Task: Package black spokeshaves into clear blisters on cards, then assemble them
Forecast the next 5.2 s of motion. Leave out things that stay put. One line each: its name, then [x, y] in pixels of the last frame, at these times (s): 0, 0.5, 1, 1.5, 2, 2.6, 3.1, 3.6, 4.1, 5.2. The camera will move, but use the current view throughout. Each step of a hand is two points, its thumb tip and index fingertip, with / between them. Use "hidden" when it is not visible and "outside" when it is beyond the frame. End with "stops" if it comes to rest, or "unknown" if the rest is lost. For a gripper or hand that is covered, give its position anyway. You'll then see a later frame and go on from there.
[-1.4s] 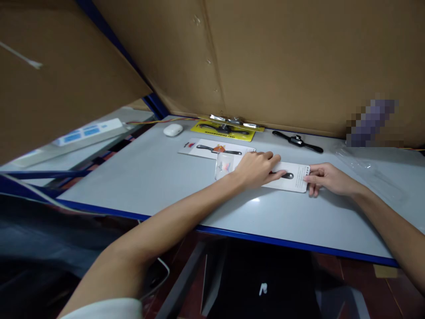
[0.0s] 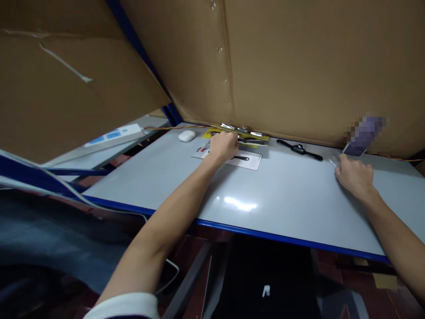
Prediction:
yellow and white backing card: [229, 159] [229, 159] [229, 171] [227, 166] stops
black spokeshave: [299, 150] [299, 150] [298, 147] [303, 161] [305, 165] [306, 164] [310, 172] [308, 186] [298, 176] [305, 173]
clear plastic blister: [352, 173] [346, 154] [299, 148] [303, 162] [305, 166] [306, 166] [310, 175] [309, 189] [300, 181] [304, 177]
right hand: [338, 167]/[337, 162] [331, 158]/[339, 146] [293, 153]/[294, 144] [302, 169]/[301, 155] [311, 175]/[306, 161] [323, 171]/[312, 159] [328, 174]/[313, 165] [323, 183]/[305, 177] [309, 175]/[303, 166] [310, 183]/[307, 161]

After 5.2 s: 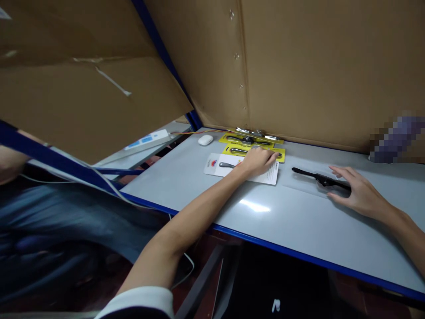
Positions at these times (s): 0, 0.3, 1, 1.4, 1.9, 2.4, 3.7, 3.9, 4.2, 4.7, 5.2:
yellow and white backing card: [240, 168] [237, 163] [248, 170] [246, 170] [250, 171] [254, 175] [253, 171] [256, 172] [265, 176] [279, 187] [291, 181]
black spokeshave: [323, 181] [322, 182] [322, 183] [322, 185] [322, 187] [321, 188] [300, 183] [299, 184] [308, 190] [319, 202] [300, 192]
clear plastic blister: [322, 185] [320, 186] [321, 189] [321, 191] [322, 192] [321, 194] [305, 190] [303, 192] [310, 199] hidden hidden
left hand: [277, 154]/[271, 164] [271, 152]/[266, 156] [284, 164]/[277, 162] [283, 167]/[274, 168] [285, 171]/[277, 171] [293, 174]/[283, 175] [298, 174]/[280, 173] [302, 176]/[284, 175] [310, 183]/[295, 175] [317, 192]/[308, 182] [301, 180]/[292, 172]
right hand: [329, 191]/[326, 167] [325, 194]/[324, 168] [323, 195]/[322, 170] [324, 196]/[321, 172] [323, 198]/[320, 175] [322, 200]/[317, 177] [325, 188]/[324, 190] [322, 189]/[319, 191] [313, 191]/[311, 194] [302, 203]/[303, 201] [318, 189]/[313, 182]

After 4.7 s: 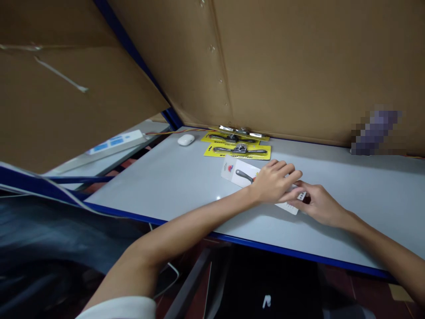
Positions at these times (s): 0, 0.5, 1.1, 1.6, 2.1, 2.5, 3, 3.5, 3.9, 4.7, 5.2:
yellow and white backing card: [263, 184] [276, 178] [266, 181] [243, 169] [241, 167] [261, 179] [292, 203] [302, 185] stops
black spokeshave: [304, 197] [285, 188] [267, 179] [248, 166] [248, 164] [267, 177] [293, 196] [306, 183] stops
clear plastic blister: hidden hidden [269, 181] [249, 168] [249, 166] [268, 179] [293, 199] [305, 185] stops
left hand: [301, 187]/[293, 177] [286, 176]/[278, 169] [281, 173]/[272, 175] [255, 161]/[251, 161] [256, 169]/[252, 163] [278, 179]/[278, 178] [262, 158]/[254, 168] [262, 164]/[261, 169] [265, 164]/[261, 169] [266, 169]/[263, 169] [266, 166]/[266, 168]
right hand: [287, 199]/[289, 197] [303, 184]/[298, 177] [305, 189]/[287, 182] [314, 182]/[308, 178] [312, 180]/[314, 181] [311, 180]/[311, 186] [299, 212]/[298, 196] [310, 192]/[302, 173] [305, 189]/[300, 179] [305, 190]/[303, 181] [307, 189]/[304, 180]

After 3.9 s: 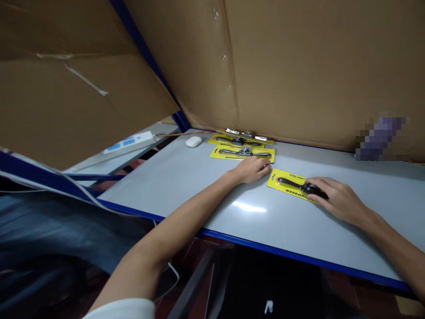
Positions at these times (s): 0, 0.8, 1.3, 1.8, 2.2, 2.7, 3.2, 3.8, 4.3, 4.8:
yellow and white backing card: [307, 189] [307, 190] [307, 188] [307, 187] [307, 186] [306, 187] [306, 186] [302, 184] stops
black spokeshave: [310, 188] [311, 189] [313, 187] [315, 185] [318, 188] [318, 192] [317, 191] [316, 188] [318, 188] [319, 185]
clear plastic blister: [309, 190] [310, 190] [312, 189] [314, 187] [316, 190] [316, 193] [315, 192] [315, 190] [317, 190] [318, 187]
left hand: [269, 167]/[266, 172] [271, 172]/[268, 172] [270, 169]/[271, 171] [274, 168]/[274, 172] [276, 173]/[278, 174] [278, 179]/[274, 182] [277, 178]/[273, 181] [270, 174]/[263, 176] [268, 170]/[263, 172] [270, 162]/[278, 158]
right hand: [309, 193]/[304, 183] [309, 194]/[307, 185] [311, 193]/[308, 184] [311, 193]/[309, 180] [314, 194]/[310, 174] [313, 197]/[309, 178] [313, 195]/[309, 180] [312, 194]/[310, 178] [314, 194]/[312, 178] [315, 192]/[314, 179]

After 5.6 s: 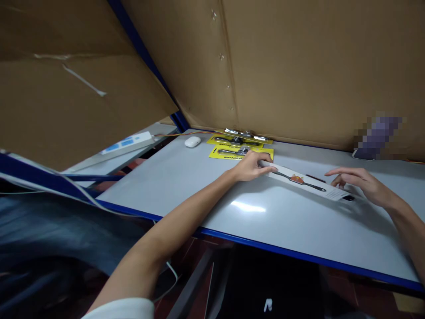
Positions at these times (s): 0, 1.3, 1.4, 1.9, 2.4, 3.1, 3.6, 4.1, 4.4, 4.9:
yellow and white backing card: [304, 181] [268, 168] [259, 165] [245, 167] [228, 166] [226, 176] stops
black spokeshave: [322, 184] [312, 177] [311, 174] [302, 176] [316, 161] [312, 175] [312, 178] [307, 177] stops
clear plastic blister: [329, 192] [317, 185] [315, 181] [304, 182] [316, 164] [311, 169] [310, 171] [329, 165] [350, 170] [360, 175]
left hand: [277, 169]/[270, 169] [254, 158]/[238, 158] [247, 155]/[232, 155] [277, 160]/[272, 159] [258, 159]/[253, 159] [264, 164]/[259, 164] [266, 164]/[264, 164] [286, 187]/[294, 176] [284, 183]/[291, 176] [256, 145]/[254, 153]
right hand: [335, 175]/[323, 179] [332, 182]/[325, 182] [336, 179]/[331, 179] [326, 180]/[321, 179] [341, 166]/[335, 164] [341, 179]/[326, 170] [332, 183]/[324, 172] [349, 172]/[355, 177] [356, 169]/[355, 164] [348, 168]/[351, 173]

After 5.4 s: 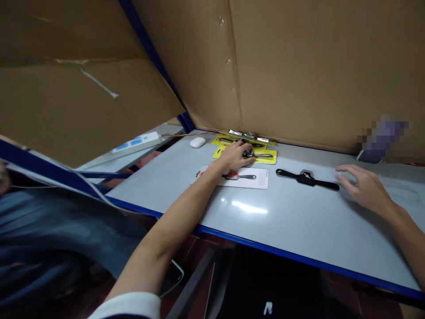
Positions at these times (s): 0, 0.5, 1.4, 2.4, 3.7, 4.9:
yellow and white backing card: [246, 155] [247, 154] [297, 174] [290, 175] [264, 166] [258, 162]
black spokeshave in clear blister: [248, 153] [248, 151] [292, 173] [285, 174] [283, 178] [290, 181]
left hand: [254, 158]/[252, 148] [253, 157]/[251, 148] [288, 179]/[297, 162] [266, 139]/[251, 153] [233, 125]/[231, 145] [227, 130]/[227, 136]
right hand: [339, 176]/[334, 173] [322, 183]/[316, 183] [321, 175]/[310, 180] [310, 183]/[303, 188] [312, 188]/[316, 205] [309, 196]/[306, 186]

